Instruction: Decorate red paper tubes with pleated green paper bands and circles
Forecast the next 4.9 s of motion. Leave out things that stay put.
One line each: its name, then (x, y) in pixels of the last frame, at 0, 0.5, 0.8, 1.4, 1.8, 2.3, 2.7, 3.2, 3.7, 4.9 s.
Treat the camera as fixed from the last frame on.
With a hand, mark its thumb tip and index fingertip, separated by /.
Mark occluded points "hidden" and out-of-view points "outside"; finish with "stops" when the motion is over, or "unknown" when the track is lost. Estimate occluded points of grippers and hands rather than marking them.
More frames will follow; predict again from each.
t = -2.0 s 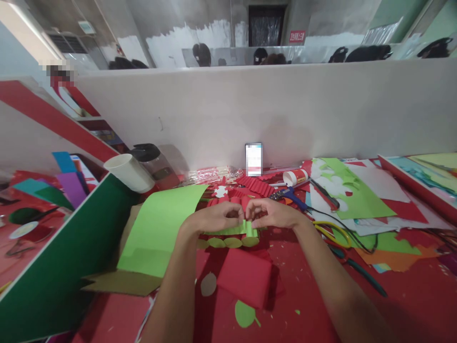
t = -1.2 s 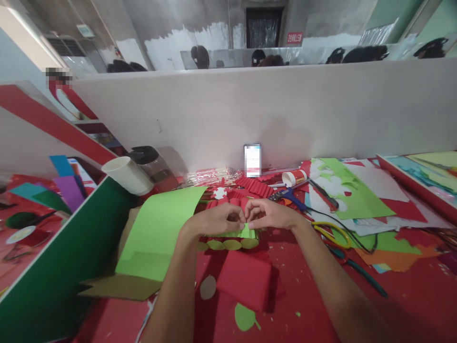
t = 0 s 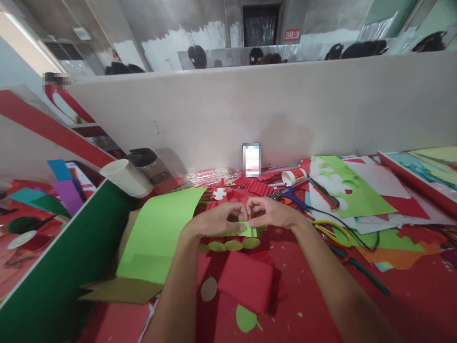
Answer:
pleated green paper band: (243, 231) (240, 230) (255, 225) (255, 223) (256, 224) (256, 222) (257, 223) (256, 224) (256, 223) (243, 233)
left hand: (250, 230)/(245, 224) (251, 219)/(248, 225) (255, 222)/(249, 222) (247, 216)/(249, 219) (249, 215)/(249, 218) (249, 215)/(251, 217) (249, 215)/(251, 215) (247, 217)/(249, 219) (246, 218)/(248, 213) (250, 229)/(247, 224)
right hand: (249, 227)/(252, 217) (255, 221)/(252, 216) (255, 218)/(252, 212) (255, 217)/(252, 210) (256, 216)/(252, 208) (258, 215)/(253, 209) (259, 214)/(254, 210) (257, 216)/(255, 215) (258, 218)/(257, 213) (253, 229)/(253, 221)

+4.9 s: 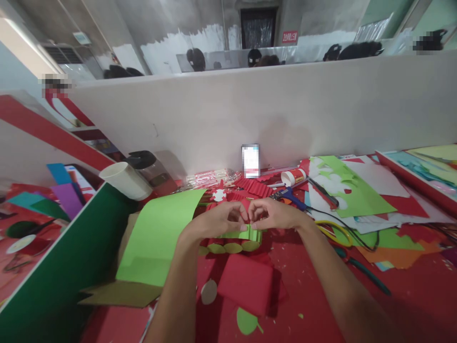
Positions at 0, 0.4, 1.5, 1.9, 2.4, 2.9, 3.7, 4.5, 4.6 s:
blue hot glue gun: (287, 194) (287, 194) (287, 194) (287, 194) (287, 194) (287, 194) (294, 187) (299, 186) (298, 188)
right hand: (253, 230)/(252, 222) (251, 230)/(251, 222) (249, 230)/(252, 222) (250, 233)/(254, 222) (251, 231)/(251, 222) (290, 194)/(298, 196) (297, 198)/(296, 197) (298, 199)/(300, 195) unknown

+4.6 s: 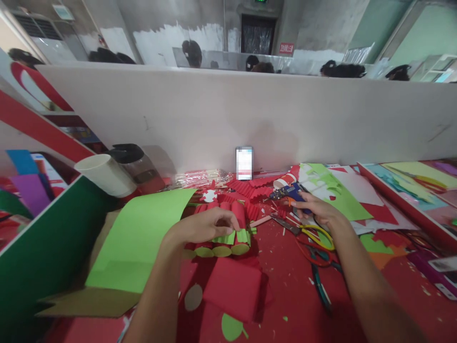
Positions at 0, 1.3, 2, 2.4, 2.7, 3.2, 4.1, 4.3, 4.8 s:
pleated green paper band: (231, 238) (260, 248) (209, 238) stops
blue hot glue gun: (289, 193) (280, 212) (256, 231) (254, 231) (252, 230) (254, 230) (257, 227) stops
left hand: (234, 232)/(237, 234) (227, 236)/(230, 228) (222, 234)/(229, 223) stops

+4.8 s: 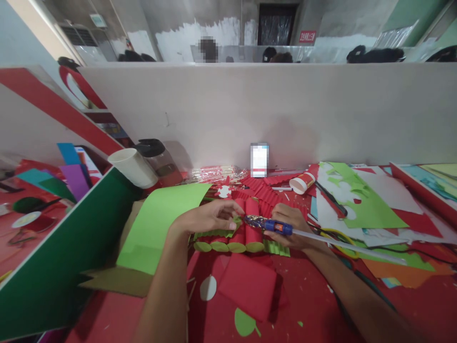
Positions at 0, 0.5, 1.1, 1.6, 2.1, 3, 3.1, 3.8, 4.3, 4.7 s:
blue hot glue gun: (273, 226) (276, 225) (275, 225) (274, 224) (274, 222) (272, 223) (272, 223) (276, 218) (278, 206) (283, 209)
right hand: (266, 231)/(276, 230) (269, 235)/(270, 228) (267, 231)/(279, 231) (266, 232)/(272, 229) (266, 230)/(272, 229) (264, 228)/(279, 231) (264, 228)/(278, 231) (268, 224)/(275, 226) (279, 204)/(271, 220) (291, 228)/(278, 231)

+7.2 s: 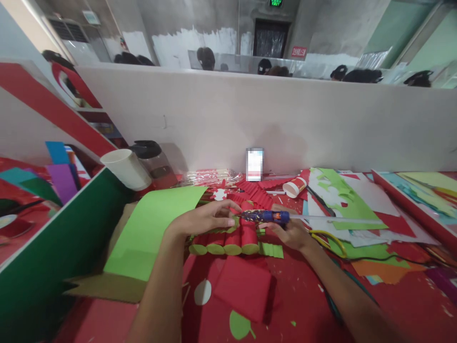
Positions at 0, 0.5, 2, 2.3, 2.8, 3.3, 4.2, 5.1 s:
pleated green paper band: (228, 230) (227, 229) (228, 226) (228, 226) (228, 226) (229, 224) (233, 228) (267, 242)
blue hot glue gun: (272, 216) (272, 218) (276, 208) (274, 215) (307, 191) (290, 210) (285, 204) (284, 203)
left hand: (238, 223)/(242, 215) (237, 223)/(241, 216) (236, 219)/(233, 219) (235, 219)/(232, 219) (236, 219)/(233, 220) (236, 217)/(234, 218) (239, 224)/(236, 223) (240, 225)/(237, 223)
right hand: (265, 223)/(264, 225) (267, 225)/(266, 227) (272, 215)/(265, 219) (271, 222)/(267, 228) (294, 213)/(292, 207) (289, 229)/(288, 220) (283, 214)/(286, 208) (275, 253)/(271, 237)

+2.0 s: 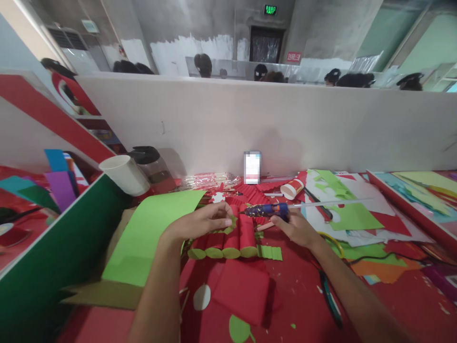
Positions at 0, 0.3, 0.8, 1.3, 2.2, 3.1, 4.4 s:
pleated green paper band: (226, 230) (226, 229) (226, 230) (227, 227) (231, 231) (265, 244) (244, 245)
blue hot glue gun: (273, 211) (271, 217) (302, 193) (287, 213) (282, 206) stops
left hand: (234, 223)/(231, 222) (233, 223)/(230, 223) (234, 223)/(231, 223) (234, 221)/(232, 221) (237, 227)/(234, 226) (238, 228)/(235, 226) (235, 233)/(233, 231)
right hand: (270, 217)/(263, 222) (268, 224)/(265, 230) (291, 215)/(289, 209) (287, 231)/(286, 222) (281, 216)/(284, 210) (274, 255)/(270, 239) (240, 255)/(240, 246)

